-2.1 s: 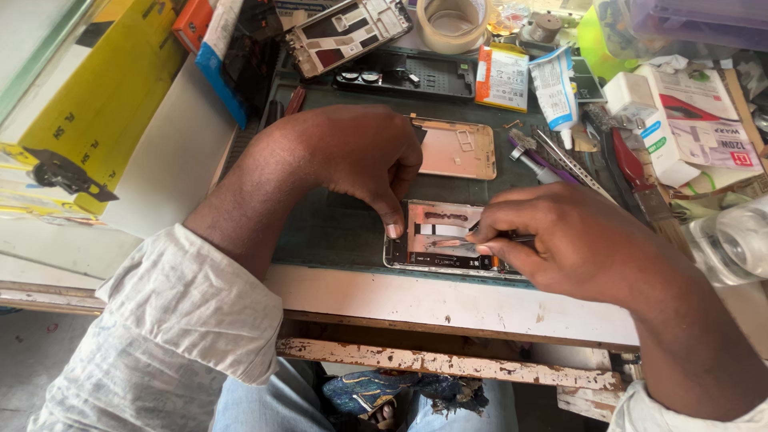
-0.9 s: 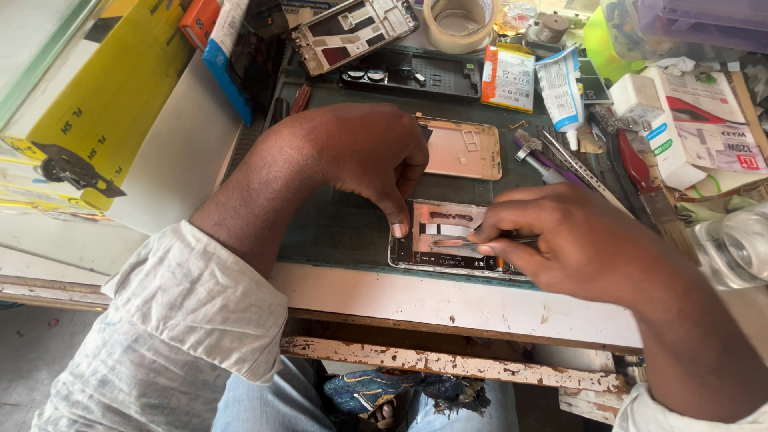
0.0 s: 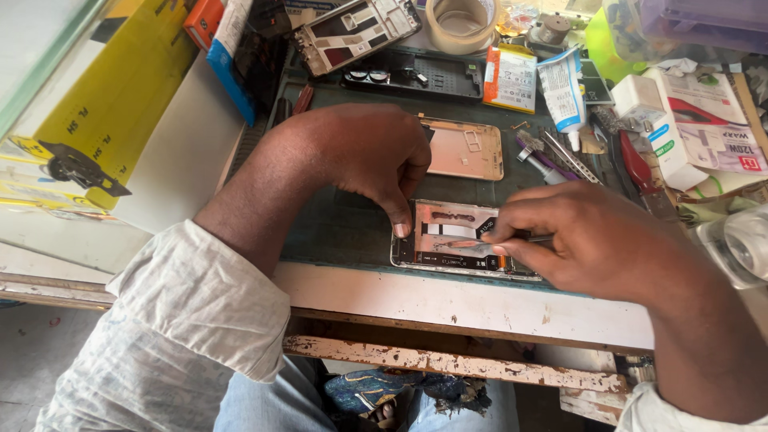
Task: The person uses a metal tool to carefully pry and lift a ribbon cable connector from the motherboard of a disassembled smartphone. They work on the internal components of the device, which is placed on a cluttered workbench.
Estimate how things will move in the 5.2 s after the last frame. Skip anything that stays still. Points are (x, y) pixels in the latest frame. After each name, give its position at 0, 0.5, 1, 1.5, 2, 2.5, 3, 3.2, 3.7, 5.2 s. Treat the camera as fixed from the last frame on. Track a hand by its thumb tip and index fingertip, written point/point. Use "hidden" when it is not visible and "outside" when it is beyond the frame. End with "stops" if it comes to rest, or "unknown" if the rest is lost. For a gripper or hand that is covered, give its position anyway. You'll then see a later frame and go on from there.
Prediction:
thin metal scraper tool: (499, 241) (494, 243) (488, 241) (493, 242) (498, 241) (488, 240) (494, 237) (498, 239) (491, 241) (508, 197)
left hand: (398, 233)/(388, 195) (399, 234)/(389, 194) (399, 233)/(390, 193) (399, 233)/(392, 194) (401, 234)/(392, 194) (398, 235)/(390, 194) (397, 233)/(391, 193) (398, 234)/(391, 194) (395, 234)/(389, 193) (453, 202)/(433, 193)
right hand: (503, 260)/(495, 245) (497, 261)/(492, 246) (490, 258)/(484, 239) (496, 260)/(494, 243) (500, 259)/(497, 245) (495, 254)/(483, 237) (493, 253)/(492, 236) (493, 253)/(492, 235) (492, 258)/(488, 238) (500, 216)/(499, 189)

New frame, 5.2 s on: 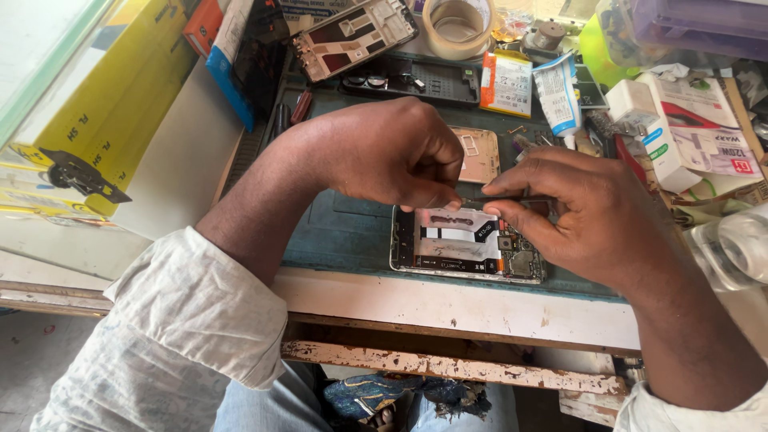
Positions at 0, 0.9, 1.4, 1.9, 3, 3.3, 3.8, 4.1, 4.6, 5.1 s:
thin metal scraper tool: (502, 199) (532, 168) (497, 245) (488, 245) (493, 213) (502, 203) (521, 162) (518, 186) (522, 244) (511, 250)
left hand: (448, 205)/(429, 196) (450, 251)/(438, 225) (435, 196)/(411, 178) (431, 200)/(409, 177) (400, 371)/(405, 374) (393, 419)/(395, 426) (472, 170)/(467, 158) (473, 176)/(432, 187) (421, 232)/(402, 198) (414, 235)/(399, 199)
right hand: (494, 218)/(493, 191) (524, 184)/(533, 164) (483, 268)/(455, 240) (508, 255)/(488, 249) (506, 222)/(493, 210) (496, 221)/(493, 204) (505, 175)/(514, 157) (505, 196)/(500, 178) (523, 255)/(498, 243) (501, 265)/(488, 249)

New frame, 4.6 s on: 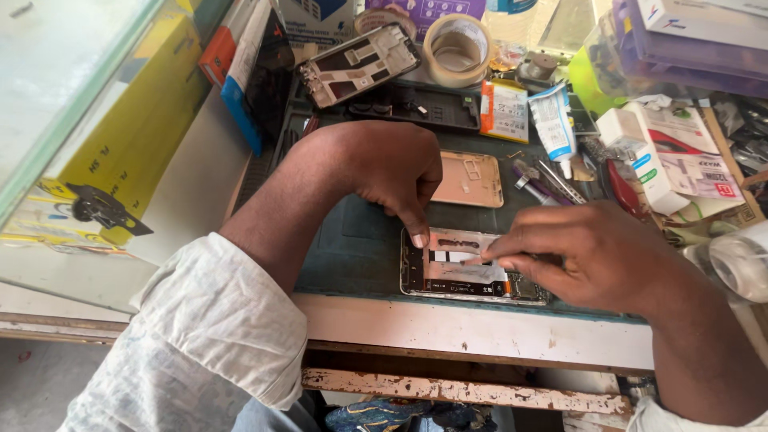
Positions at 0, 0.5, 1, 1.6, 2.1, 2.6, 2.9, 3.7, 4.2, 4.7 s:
thin metal scraper tool: (509, 257) (498, 263) (495, 265) (500, 264) (490, 260) (486, 260) (482, 265) (502, 263) (503, 258) (482, 263)
right hand: (510, 267)/(487, 256) (490, 276)/(478, 262) (488, 277)/(479, 264) (492, 277)/(479, 260) (484, 276)/(474, 257) (483, 274)/(473, 259) (478, 280)/(461, 263) (496, 278)/(488, 261) (502, 271)/(488, 261) (479, 278)/(469, 263)

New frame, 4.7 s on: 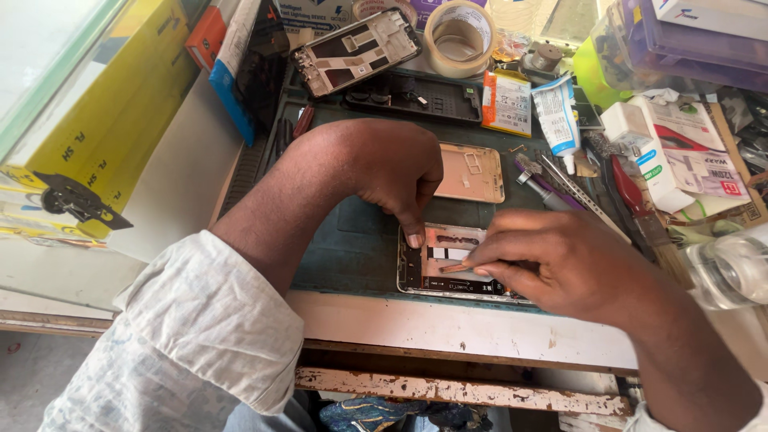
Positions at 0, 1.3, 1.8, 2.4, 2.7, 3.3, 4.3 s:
thin metal scraper tool: (490, 264) (534, 245) (533, 234) (534, 235) (532, 237) (564, 224) (592, 275)
left hand: (411, 247)/(405, 212) (412, 245)/(410, 214) (412, 253)/(414, 217) (413, 253)/(413, 220) (413, 254)/(413, 220) (436, 241)/(423, 206) (443, 230)/(432, 198)
right hand: (486, 279)/(476, 263) (518, 257)/(504, 248) (519, 253)/(513, 238) (518, 248)/(509, 236) (512, 251)/(505, 238) (552, 234)/(540, 205) (720, 237)/outside

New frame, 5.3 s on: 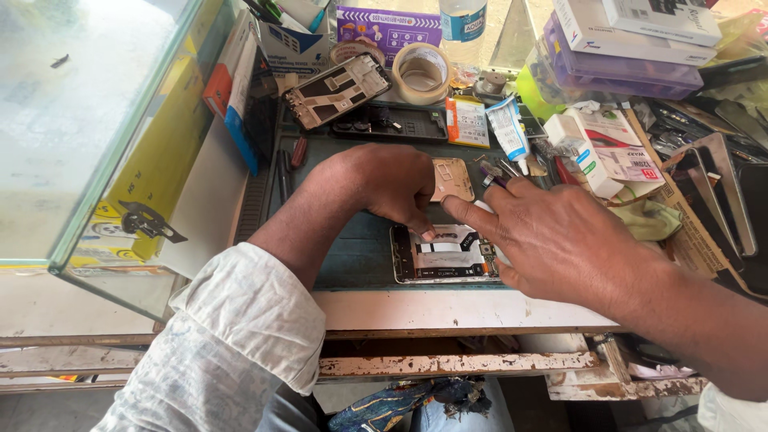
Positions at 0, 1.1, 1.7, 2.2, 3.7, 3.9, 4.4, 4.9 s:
thin metal scraper tool: (549, 252) (549, 252) (549, 252) (529, 240) (535, 173) (556, 150) (563, 161) (498, 230)
clear plastic bottle with white nozzle: (502, 250) (720, 208) (712, 228) (682, 223) stops
left hand: (424, 242)/(403, 215) (432, 246)/(419, 218) (437, 226)/(423, 214) (435, 290)/(409, 228) (421, 203)/(427, 198) (438, 203)/(445, 195) (458, 205)/(453, 190) (408, 244)/(405, 222)
right hand: (500, 270)/(449, 192) (698, 189)/(741, 170) (686, 214)/(736, 194) (541, 257)/(541, 242) (521, 181)/(512, 159) (542, 160)/(538, 141) (536, 169)/(527, 154) (495, 245)/(475, 231)

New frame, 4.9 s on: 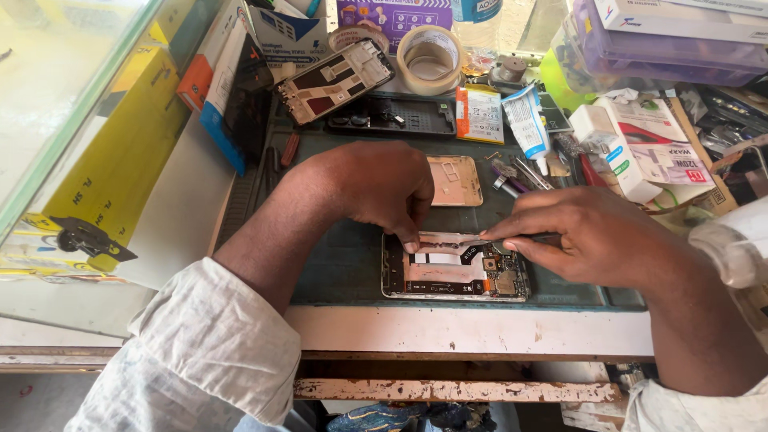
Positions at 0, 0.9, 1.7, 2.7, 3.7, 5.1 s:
thin metal scraper tool: (509, 239) (500, 241) (497, 240) (501, 241) (488, 240) (499, 239)
right hand: (507, 253)/(485, 237) (503, 252)/(484, 240) (493, 254)/(481, 240) (498, 254)/(483, 243) (489, 254)/(476, 245) (490, 249)/(478, 242)

